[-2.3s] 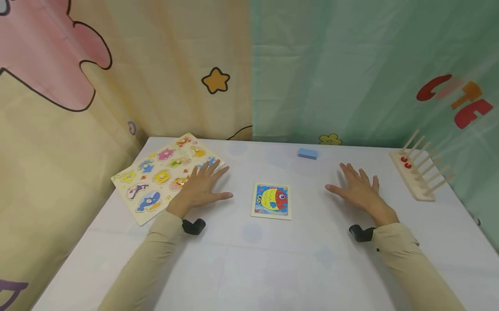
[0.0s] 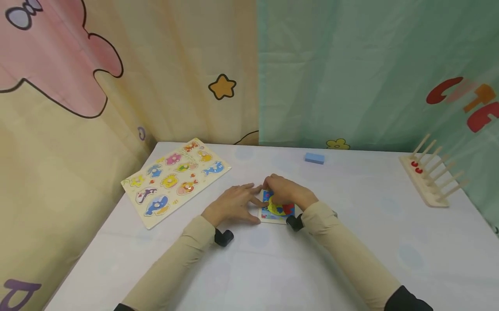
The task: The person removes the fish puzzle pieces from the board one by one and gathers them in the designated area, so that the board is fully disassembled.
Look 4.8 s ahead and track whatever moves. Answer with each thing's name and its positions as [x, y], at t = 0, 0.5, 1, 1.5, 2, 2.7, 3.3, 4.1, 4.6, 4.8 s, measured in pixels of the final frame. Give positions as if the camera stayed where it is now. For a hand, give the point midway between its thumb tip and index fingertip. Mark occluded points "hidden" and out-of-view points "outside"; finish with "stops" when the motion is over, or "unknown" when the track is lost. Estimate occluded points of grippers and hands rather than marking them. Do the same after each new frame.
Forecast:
blue corner jigsaw piece: [267, 194] [268, 193] [268, 194] [276, 192] [305, 196] [314, 198] [313, 199] hidden hidden hidden
right hand: [267, 196] [268, 195] [264, 191] [277, 189] [304, 193] [312, 195] [312, 196] [286, 191] [273, 197] [273, 197]

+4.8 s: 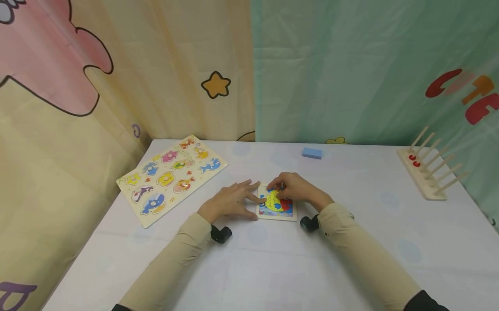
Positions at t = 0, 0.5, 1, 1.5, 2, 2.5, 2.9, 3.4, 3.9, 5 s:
blue and yellow fish-back jigsaw piece: [275, 193] [275, 192] [275, 191] [277, 190] [304, 191] [327, 194] stops
right hand: [271, 194] [270, 194] [270, 190] [276, 187] [304, 188] [327, 191] [329, 192] [328, 194] [327, 190] [282, 187]

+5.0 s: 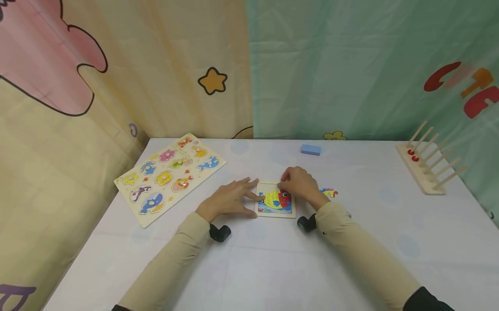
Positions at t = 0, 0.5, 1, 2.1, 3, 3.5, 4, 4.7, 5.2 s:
blue and red fish-eye jigsaw piece: [285, 192] [285, 192] [286, 188] [307, 187] [345, 192] stops
right hand: [281, 185] [279, 185] [282, 183] [304, 185] [343, 191] [342, 191] [326, 186] [269, 196] [265, 200]

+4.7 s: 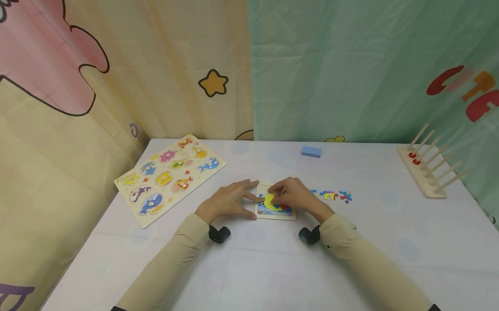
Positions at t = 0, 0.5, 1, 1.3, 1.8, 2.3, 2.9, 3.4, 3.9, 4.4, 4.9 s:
blue and yellow fish-tail jigsaw piece: [264, 200] [264, 200] [264, 199] [265, 198] [264, 200] [289, 202] [314, 204] [313, 206] [313, 207] hidden hidden
right hand: [269, 198] [265, 202] [265, 201] [265, 200] [265, 199] [290, 199] [315, 202] [315, 205] [314, 201] [279, 199] [275, 200]

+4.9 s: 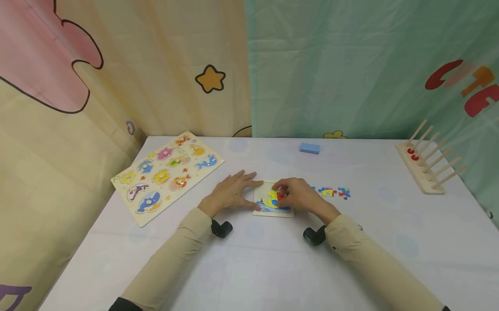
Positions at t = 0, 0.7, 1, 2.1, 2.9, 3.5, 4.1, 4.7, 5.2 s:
yellow fish-body jigsaw piece: [274, 196] [273, 196] [273, 195] [275, 193] [317, 197] [329, 204] stops
right hand: [273, 198] [274, 197] [273, 197] [277, 194] [319, 198] [331, 201] [330, 203] [331, 202] [314, 195]

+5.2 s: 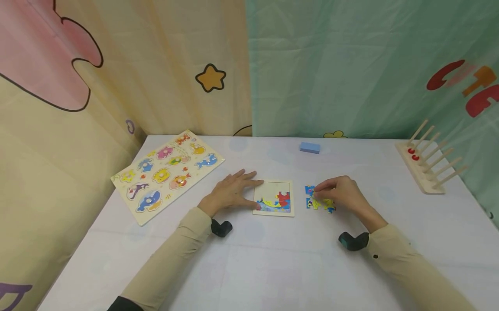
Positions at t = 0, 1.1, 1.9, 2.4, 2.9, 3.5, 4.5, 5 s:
red fish-mouth jigsaw piece: [285, 197] [284, 198] [284, 197] [285, 198] [291, 195] [331, 200] [345, 204] [346, 205]
right hand: [314, 194] [286, 200] [286, 199] [287, 199] [294, 192] [333, 196] [349, 204] [349, 205]

